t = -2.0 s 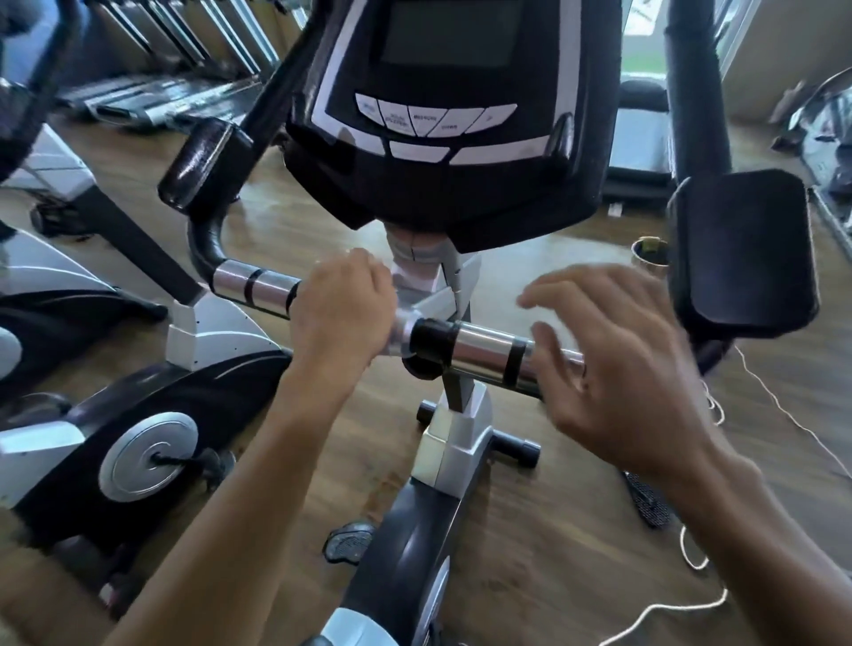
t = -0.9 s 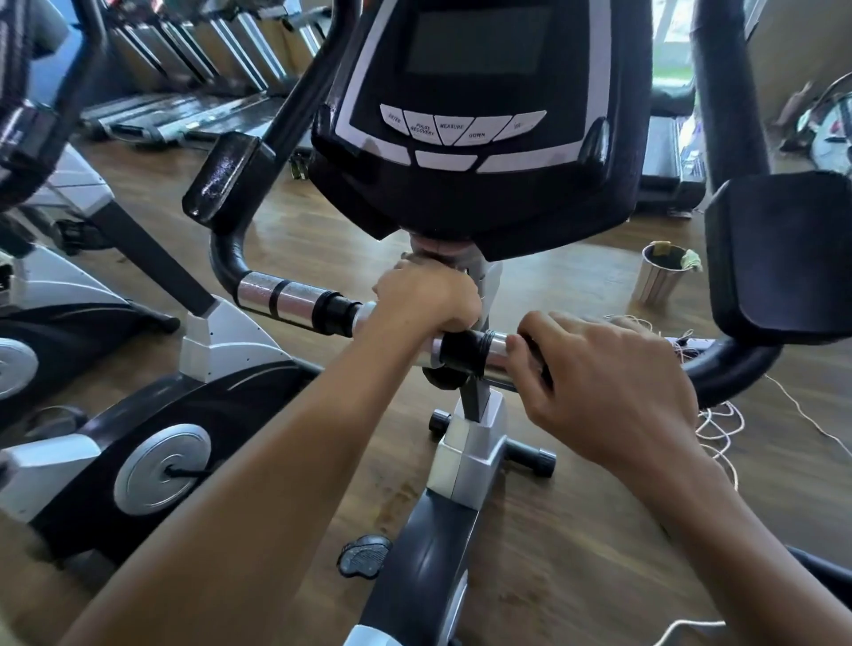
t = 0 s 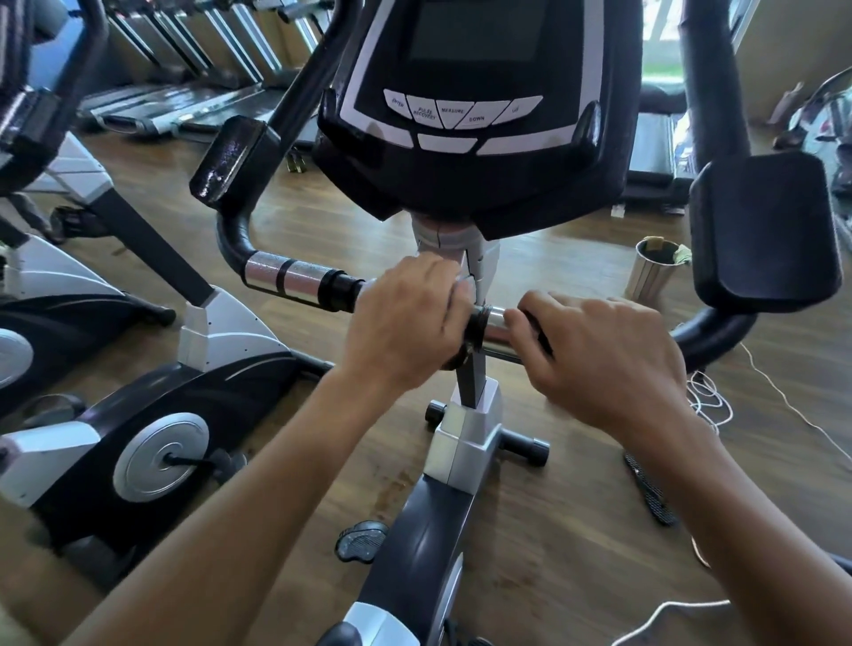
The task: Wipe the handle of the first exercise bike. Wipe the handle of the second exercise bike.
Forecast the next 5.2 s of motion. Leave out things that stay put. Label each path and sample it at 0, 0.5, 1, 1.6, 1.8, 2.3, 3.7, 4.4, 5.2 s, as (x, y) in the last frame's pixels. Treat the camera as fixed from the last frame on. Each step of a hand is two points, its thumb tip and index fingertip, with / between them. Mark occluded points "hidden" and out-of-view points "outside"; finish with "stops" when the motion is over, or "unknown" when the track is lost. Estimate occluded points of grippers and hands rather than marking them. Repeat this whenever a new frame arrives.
small grey cloth: (462, 282) (410, 262) (427, 286) (452, 319) (433, 309) (813, 333) (711, 135) (557, 79) (359, 95)
left hand: (461, 278)/(449, 288) (393, 221)/(353, 173) (455, 263)/(425, 221) (446, 282)/(448, 292) (437, 267)/(437, 287) outside/(809, 305) (717, 112)/(702, 134) (554, 62)/(551, 80) (348, 84)/(357, 96)
right hand: (512, 311)/(536, 333) (511, 309)/(532, 326) (512, 310)/(539, 333) (514, 308)/(536, 328) (518, 311)/(532, 322) outside (756, 133)/(752, 138) (576, 70)/(573, 76) (365, 85)/(366, 92)

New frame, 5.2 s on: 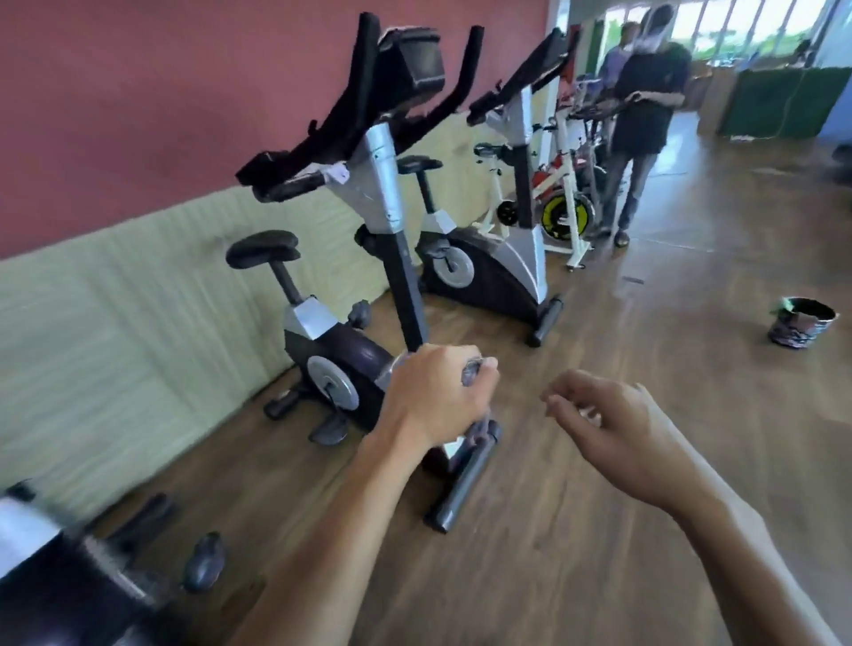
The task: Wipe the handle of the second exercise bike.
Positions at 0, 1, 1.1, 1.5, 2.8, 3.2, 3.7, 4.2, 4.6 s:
small grey cloth: (473, 389) (195, 338) (182, 338) (103, 256) outside outside outside outside outside
left hand: (487, 355)/(454, 387) (183, 340)/(173, 348) (164, 338)/(153, 347) (112, 267)/(130, 265) outside outside outside outside outside
right hand: (551, 397)/(546, 409) (189, 324)/(173, 315) (171, 321)/(154, 312) (109, 253)/(45, 229) outside outside outside outside outside

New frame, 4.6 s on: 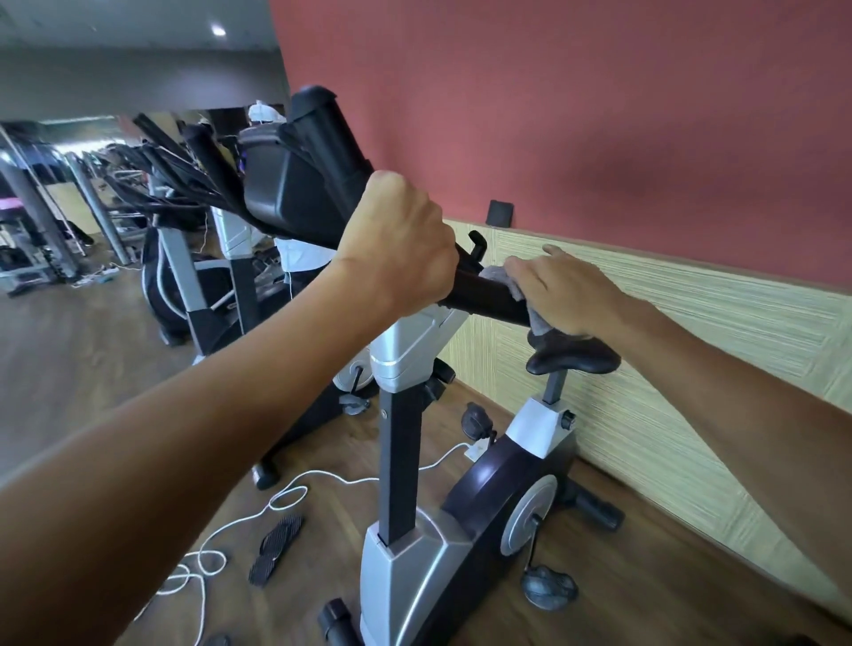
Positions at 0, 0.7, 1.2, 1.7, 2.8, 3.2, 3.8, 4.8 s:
small grey cloth: (522, 296) (503, 315) (427, 299) (532, 309) (523, 310) (398, 285) (396, 291) (398, 276)
left hand: (432, 229)/(412, 264) (438, 229)/(416, 266) (393, 152)/(346, 175) (398, 161)/(354, 170) (408, 160)/(363, 181) (400, 143)/(366, 170) (374, 113)/(369, 121) (354, 99)/(400, 101)
right hand: (524, 257)/(528, 295) (485, 255)/(474, 294) (429, 226)/(401, 243) (531, 266)/(525, 300) (517, 253)/(519, 298) (407, 209)/(394, 241) (412, 207)/(385, 229) (384, 262)/(425, 220)

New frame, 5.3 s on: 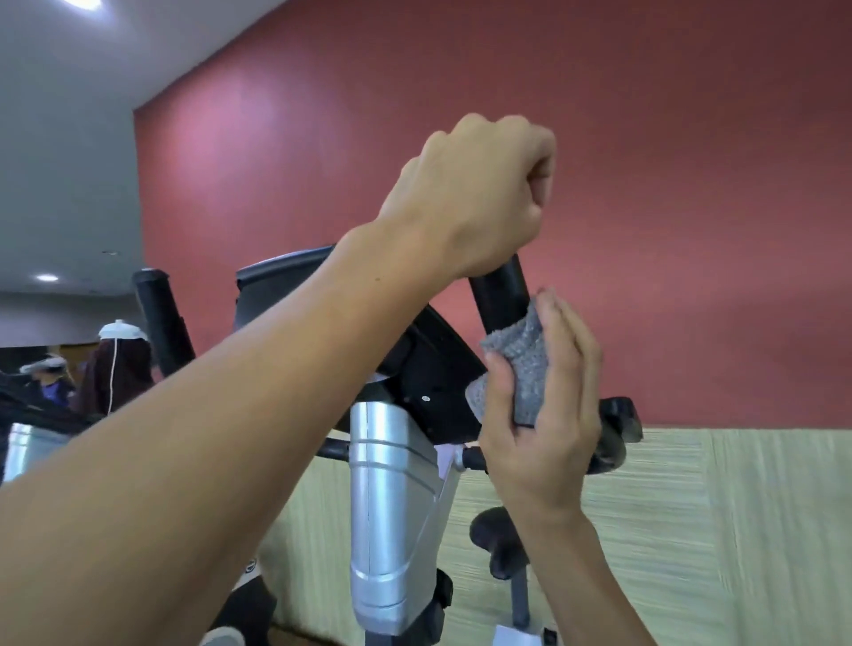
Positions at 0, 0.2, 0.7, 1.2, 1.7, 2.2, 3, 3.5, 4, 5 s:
small grey cloth: (516, 366) (504, 344) (482, 361) (475, 351) (483, 374) (515, 411) (576, 464) (577, 462) (609, 472) (606, 470)
left hand: (510, 186)/(543, 200) (526, 156)/(540, 192) (524, 168)/(530, 206) (518, 169)/(537, 198) (554, 167)/(537, 193) (545, 267)/(521, 233) (573, 322)/(555, 292) (608, 390)/(542, 351) (618, 390)/(550, 386) (589, 360)/(578, 402)
right hand: (509, 340)/(547, 300) (490, 311)/(527, 271) (481, 324)/(541, 241) (466, 317)/(525, 230) (474, 345)/(525, 255) (510, 388)/(549, 315) (577, 439)/(620, 400) (573, 432)/(634, 409) (602, 447)/(615, 383) (593, 377)/(598, 430)

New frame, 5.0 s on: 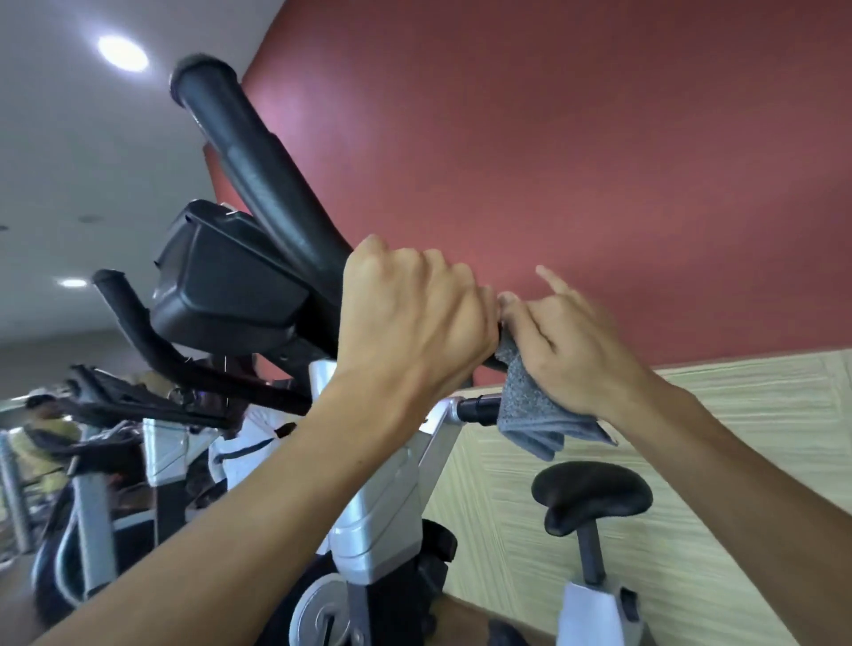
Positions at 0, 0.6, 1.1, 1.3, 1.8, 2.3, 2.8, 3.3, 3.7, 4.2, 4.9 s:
small grey cloth: (539, 406) (560, 394) (549, 380) (549, 367) (574, 317) (581, 292) (604, 333) (583, 335) (575, 352) (576, 394) (500, 407)
left hand: (465, 272)/(452, 325) (452, 284)/(433, 333) (439, 300)/(441, 310) (451, 300)/(440, 309) (451, 281)/(456, 273) (453, 306)/(459, 287) (452, 318)/(443, 364) (457, 296)/(480, 320) (508, 304)/(495, 335) (508, 327)/(475, 346) (519, 346)/(503, 306)
right hand: (505, 295)/(536, 360) (494, 290)/(533, 353) (451, 289)/(499, 332) (439, 284)/(483, 325) (501, 265)/(495, 314) (560, 284)/(490, 278) (575, 299)/(495, 300) (585, 306)/(498, 308) (568, 325)/(521, 352) (583, 380)/(559, 402) (483, 381)/(483, 413)

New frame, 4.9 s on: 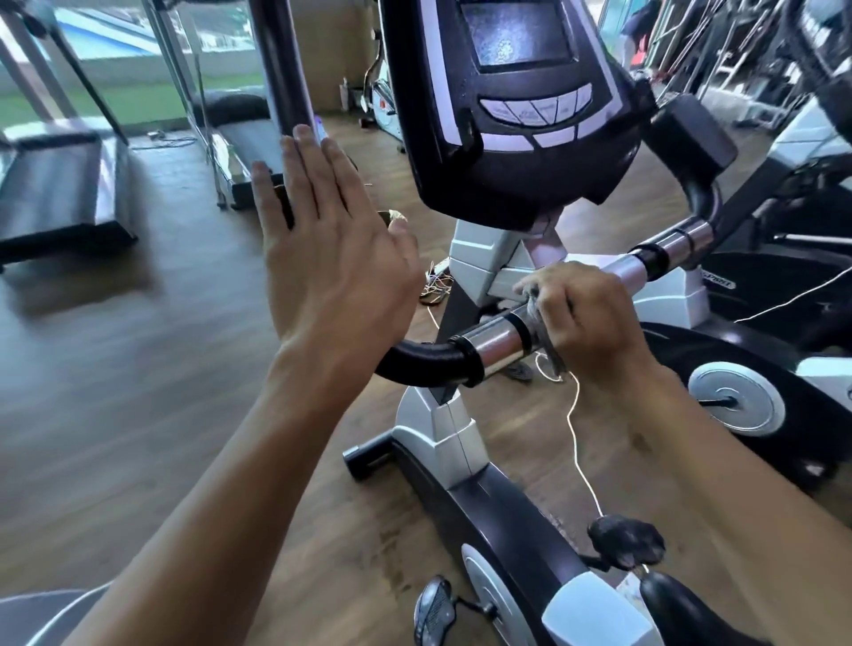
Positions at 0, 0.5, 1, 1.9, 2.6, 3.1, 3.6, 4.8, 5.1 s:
small grey cloth: (541, 326) (536, 324) (526, 326) (409, 379) (325, 313) (279, 262) (260, 295) outside outside
left hand: (387, 217)/(318, 137) (391, 217)/(319, 133) (383, 223)/(323, 139) (374, 201)/(339, 135) (271, 124)/(279, 86) (309, 142)/(307, 80) (172, 118)/(214, 155) unknown
right hand: (543, 275)/(531, 303) (528, 266)/(531, 311) (528, 269)/(513, 301) (385, 309)/(406, 338) (318, 218)/(352, 177) (261, 178)/(304, 116) (179, 261)/(189, 231) unknown

